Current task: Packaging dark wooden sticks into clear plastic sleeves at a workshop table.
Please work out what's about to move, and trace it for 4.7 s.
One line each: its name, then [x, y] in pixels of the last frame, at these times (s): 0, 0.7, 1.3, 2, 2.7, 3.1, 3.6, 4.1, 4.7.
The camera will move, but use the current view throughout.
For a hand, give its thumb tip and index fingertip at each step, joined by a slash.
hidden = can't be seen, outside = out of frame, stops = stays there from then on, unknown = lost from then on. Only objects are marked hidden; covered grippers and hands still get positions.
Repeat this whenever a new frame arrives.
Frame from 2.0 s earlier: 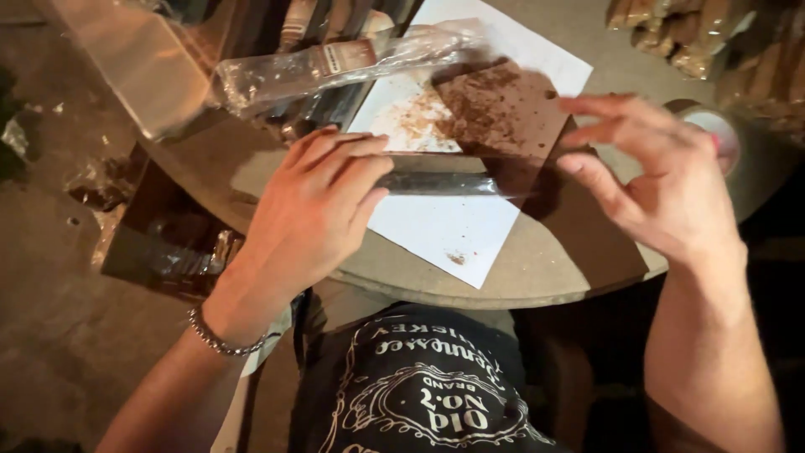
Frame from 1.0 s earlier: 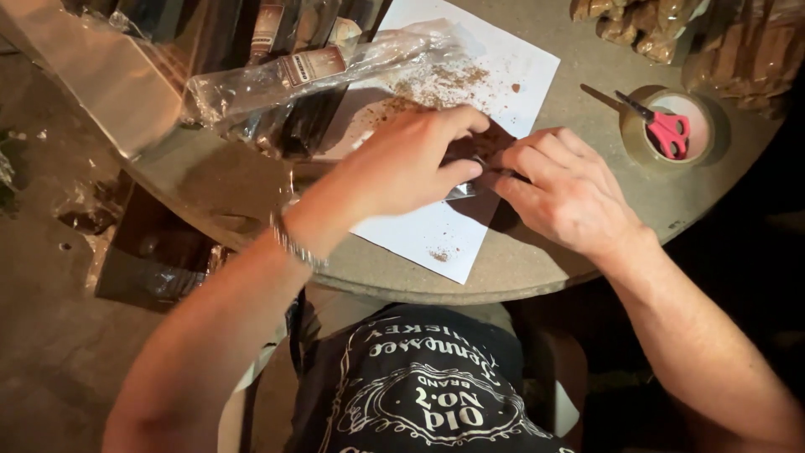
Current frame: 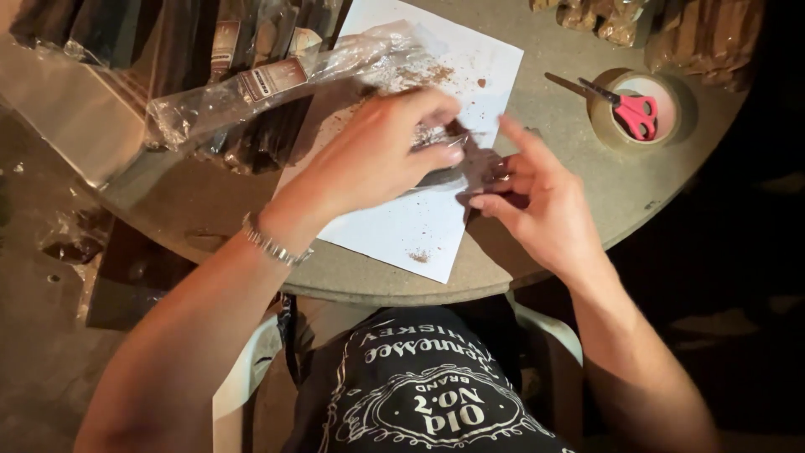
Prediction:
clear sleeve of dark sticks: [396, 179] [382, 179] [386, 180] [386, 181] [380, 179] [379, 179] [382, 181] [381, 182] [392, 174]
left hand: [456, 155]/[458, 120] [409, 180]/[417, 159] [460, 173]/[457, 168] [460, 177]/[461, 170] [448, 175]/[458, 172] [460, 178]/[455, 140] [456, 154]/[459, 112] [426, 159]/[478, 115] [445, 146]/[488, 145]
right hand: [470, 207]/[499, 116] [478, 157]/[494, 174] [488, 164]/[496, 149] [496, 174]/[500, 164] [490, 160]/[496, 158] [459, 167]/[465, 167] [463, 166]/[483, 151] [465, 164]/[480, 144] [478, 158]/[490, 153]

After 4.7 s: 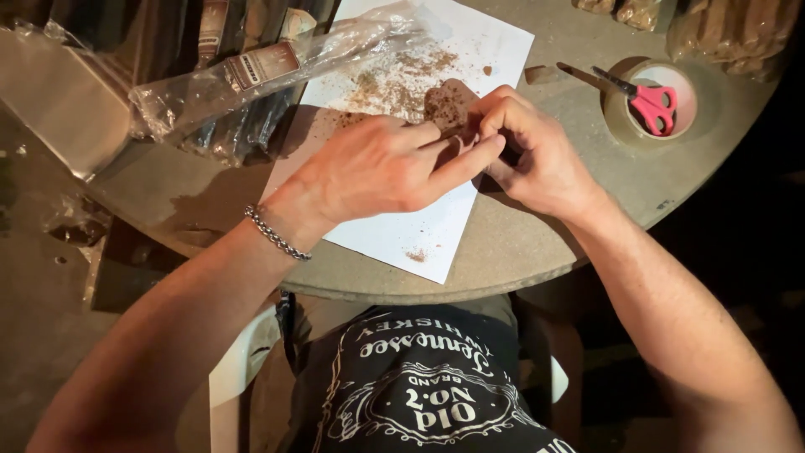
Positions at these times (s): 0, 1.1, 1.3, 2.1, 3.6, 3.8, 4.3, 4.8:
clear sleeve of dark sticks: [387, 169] [376, 182] [375, 180] [370, 183] [361, 182] [362, 180] [368, 180] [372, 182]
left hand: [444, 140]/[489, 140] [435, 150]/[437, 157] [435, 149]/[441, 155] [368, 245]/[367, 248] [315, 234]/[268, 214] [454, 174]/[423, 147] [434, 156]/[409, 127] [416, 181]/[372, 131]
right hand: [480, 151]/[492, 148] [458, 169]/[460, 147] [462, 172]/[462, 151] [461, 190]/[446, 172] [452, 192]/[443, 165] [456, 191]/[450, 167] stops

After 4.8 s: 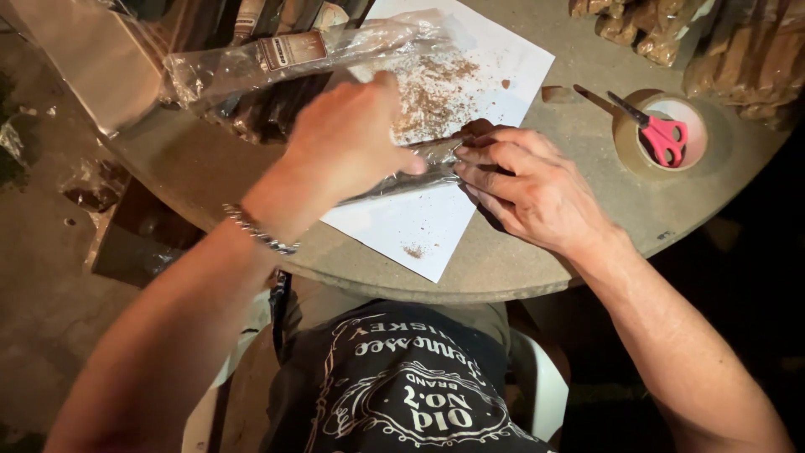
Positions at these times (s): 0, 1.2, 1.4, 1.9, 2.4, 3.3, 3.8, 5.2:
clear sleeve of dark sticks: [384, 174] [377, 175] [377, 176] [381, 174] [380, 174] [406, 158] [484, 150] [543, 64]
left hand: [426, 179]/[391, 126] [423, 216]/[438, 183] [420, 220]/[433, 179] [421, 224]/[430, 171] [403, 205]/[422, 178] [390, 150]/[412, 170] [428, 250]/[438, 165] [563, 92]/outside
right hand: [469, 193]/[460, 167] [459, 204]/[455, 151] [461, 199]/[456, 157] [467, 194]/[458, 155] [466, 194]/[460, 159] [487, 102]/[485, 77] [534, 74]/[525, 48] [591, 13]/outside

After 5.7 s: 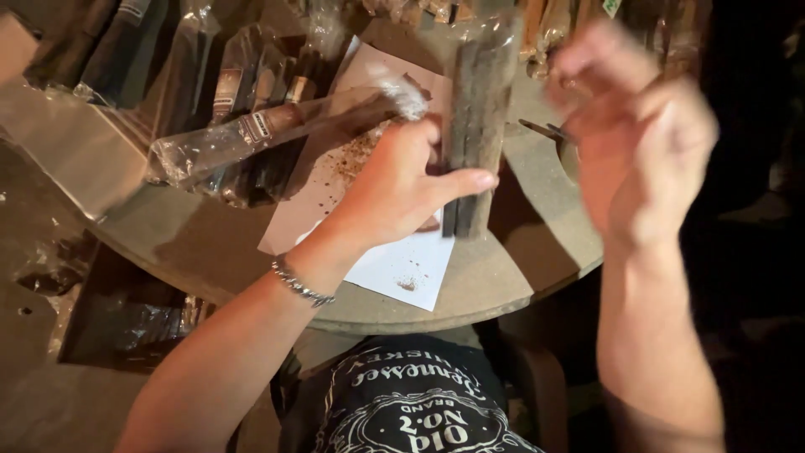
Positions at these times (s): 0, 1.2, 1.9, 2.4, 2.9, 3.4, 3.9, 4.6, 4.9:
clear sleeve of dark sticks: [475, 128] [499, 336] [455, 183] [476, 124] [501, 122] [518, 117] [560, 86] [685, 213] [672, 225]
left hand: [487, 178]/[464, 169] [468, 375]/[485, 316] [454, 219]/[451, 231] [474, 171]/[463, 127] [578, 81]/outside [497, 178]/[493, 101] [478, 223]/[446, 169] [400, 267]/[394, 267] [377, 258]/[362, 262]
right hand: [663, 111]/[622, 135] [582, 302]/[461, 292] [437, 201]/[420, 143] [440, 219]/[434, 206] [462, 221]/[455, 215] [560, 127]/[525, 89] [550, 69]/[567, 101] [708, 197]/[688, 205] [690, 210]/[671, 212]

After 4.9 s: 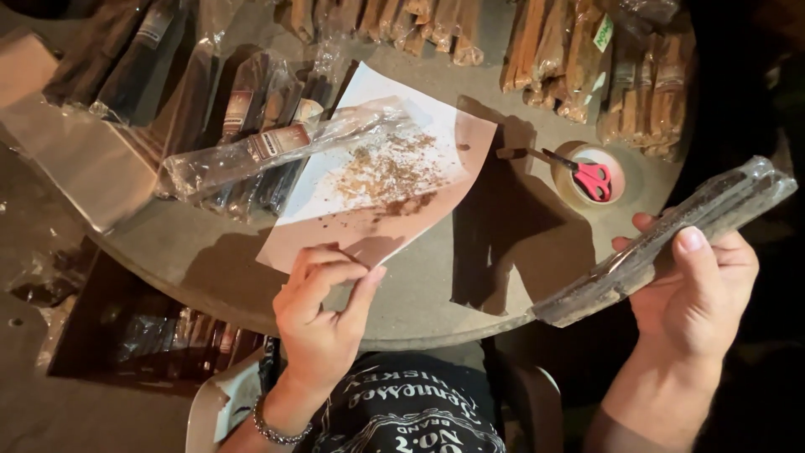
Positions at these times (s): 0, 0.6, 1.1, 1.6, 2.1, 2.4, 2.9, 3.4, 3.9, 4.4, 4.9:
clear sleeve of dark sticks: [664, 244] [579, 228] [427, 249] stops
empty clear sleeve with brown label: [283, 143] [283, 143] [283, 143] [283, 143] [282, 136] [308, 97] [422, 36] [399, 53] [388, 41] stops
left hand: [380, 271]/[365, 274] [433, 337]/[398, 295] [327, 286]/[305, 259] [481, 263]/[450, 299] [248, 161]/[253, 93] [289, 135]/[269, 83] [415, 82]/[400, 96] [395, 95]/[395, 74] [397, 87]/[410, 67] stops
right hand: [680, 230]/[662, 232] [584, 205]/[582, 214] [458, 222]/[467, 199] [412, 215]/[376, 215] [447, 176]/[438, 119] [377, 146]/[374, 154] [445, 41]/[465, 4] [403, 77]/[416, 41] [421, 71]/[419, 44] [422, 73]/[430, 39] [423, 75]/[433, 35]

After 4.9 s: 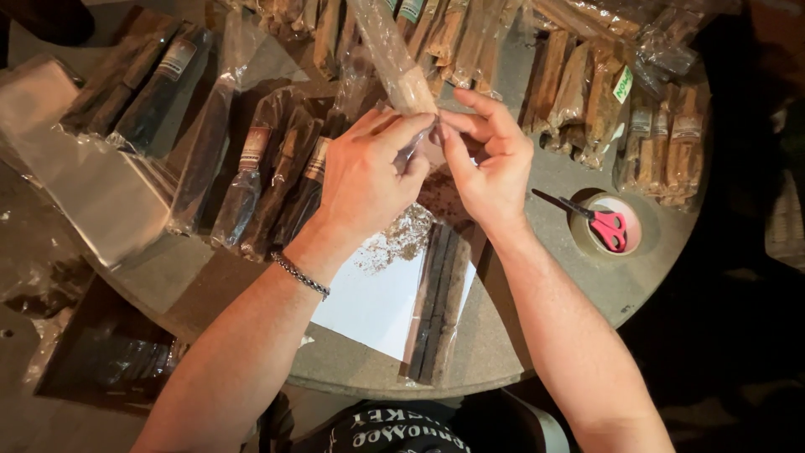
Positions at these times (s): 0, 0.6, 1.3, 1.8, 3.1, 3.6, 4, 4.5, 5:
empty clear sleeve with brown label: [413, 97] [412, 101] [426, 107] [431, 107] [437, 112] [441, 113] [445, 114] [452, 114] [457, 114]
left hand: [416, 143]/[434, 123] [427, 137]/[436, 127] [416, 134]/[417, 136] [418, 132]/[421, 125] [431, 137]/[429, 141] stops
right hand: [446, 128]/[458, 91] [448, 122]/[464, 99] [449, 119]/[469, 96] [453, 113]/[458, 99] [455, 116]/[455, 126] [459, 113]/[460, 124] [461, 112]/[462, 124] [468, 108]/[468, 117] [476, 107]/[476, 117]

